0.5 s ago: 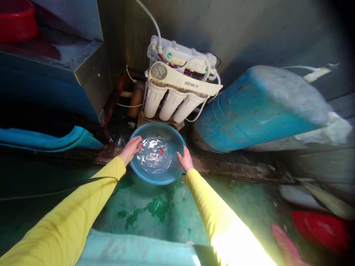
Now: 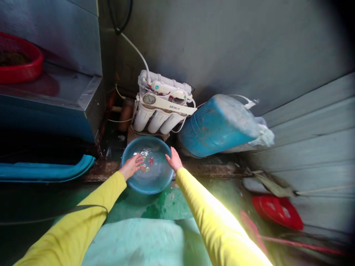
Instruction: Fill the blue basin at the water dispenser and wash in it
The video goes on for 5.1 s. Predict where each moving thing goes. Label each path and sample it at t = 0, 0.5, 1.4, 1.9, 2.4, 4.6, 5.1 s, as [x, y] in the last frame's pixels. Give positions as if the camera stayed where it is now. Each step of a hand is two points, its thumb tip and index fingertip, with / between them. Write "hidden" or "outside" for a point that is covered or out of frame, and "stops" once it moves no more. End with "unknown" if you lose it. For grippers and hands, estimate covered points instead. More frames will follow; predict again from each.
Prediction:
left hand: [140, 153]/[142, 155] [130, 158]/[133, 159] unknown
right hand: [166, 155]/[171, 147] [153, 163]/[161, 157] unknown

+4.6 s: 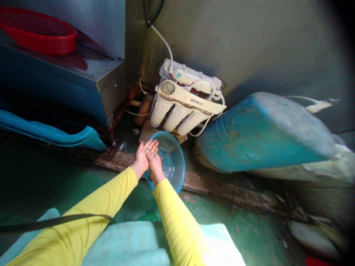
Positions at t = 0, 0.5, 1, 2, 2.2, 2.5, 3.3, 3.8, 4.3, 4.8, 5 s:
left hand: [142, 141]/[153, 139] [135, 151]/[142, 151] [137, 143]/[150, 142] [169, 153]/[170, 155] [167, 152]/[167, 155] [166, 151]/[167, 155] [168, 153]/[170, 154] [170, 154]/[168, 155] [165, 144]/[161, 151] [166, 151]/[168, 148] [165, 148]/[169, 146]
right hand: [147, 150]/[146, 147] [137, 161]/[137, 160] [144, 153]/[147, 148] [171, 148]/[159, 147] [170, 148]/[159, 147] [168, 148]/[158, 148] [172, 149]/[161, 145] [171, 149]/[161, 146] [173, 148]/[160, 147] [173, 147]/[165, 146] [169, 149]/[167, 145]

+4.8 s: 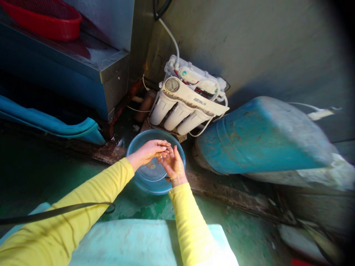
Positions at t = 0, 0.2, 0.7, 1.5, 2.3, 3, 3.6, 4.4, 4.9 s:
left hand: [167, 149]/[170, 146] [167, 146]/[171, 144] [165, 143]/[171, 144] [170, 142]/[177, 145] [163, 138]/[174, 142] [163, 138]/[176, 143] [175, 151]/[176, 148] [173, 140]/[166, 149] [174, 146]/[172, 136]
right hand: [175, 145]/[167, 144] [171, 147]/[168, 143] [181, 145]/[180, 151] [179, 155]/[173, 158] [188, 157]/[190, 152] [180, 153]/[178, 157] [180, 156]/[190, 140] [205, 148]/[191, 137] [203, 148]/[181, 138]

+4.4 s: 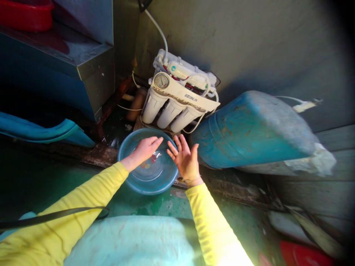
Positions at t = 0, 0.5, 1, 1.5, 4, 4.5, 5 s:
left hand: [162, 139]/[156, 148] [164, 145]/[163, 134] [153, 138]/[155, 144] [147, 142]/[145, 142] [135, 128]/[148, 123] [141, 134]/[144, 132] unknown
right hand: [196, 145]/[181, 135] [193, 145]/[172, 136] [159, 156]/[153, 142] [162, 156]/[165, 149] [136, 146]/[139, 136] [140, 138]/[140, 140] [145, 140]/[143, 136]

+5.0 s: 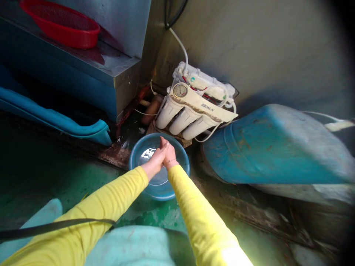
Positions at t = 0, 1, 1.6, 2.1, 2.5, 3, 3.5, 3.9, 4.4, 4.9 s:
right hand: [160, 145]/[158, 141] [166, 167]/[165, 152] [167, 169]/[171, 151] [173, 167]/[180, 149] [172, 170]/[177, 152] [186, 155]/[185, 149] [195, 153]/[189, 153] [194, 153]/[191, 147] [197, 153]/[191, 152] [193, 154]/[192, 146]

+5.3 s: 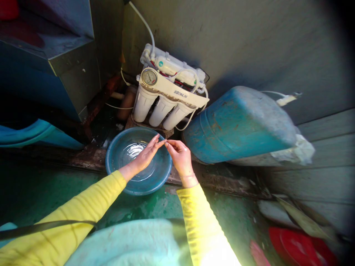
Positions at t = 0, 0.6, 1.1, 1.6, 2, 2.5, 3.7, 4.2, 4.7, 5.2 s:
left hand: [158, 145]/[166, 140] [155, 141]/[165, 143] [160, 146]/[166, 145] [150, 136]/[164, 142] [151, 137]/[165, 141] [169, 157]/[170, 144] [155, 142]/[168, 141] [157, 141]/[164, 140] [147, 135]/[163, 137] [151, 138]/[168, 144]
right hand: [167, 144]/[165, 143] [167, 145]/[165, 146] [165, 146]/[165, 149] [170, 144]/[169, 149] [172, 144]/[171, 145] [170, 142]/[165, 140] [173, 140]/[166, 136] [168, 145]/[166, 149] [188, 143]/[189, 149] [166, 145]/[163, 150]

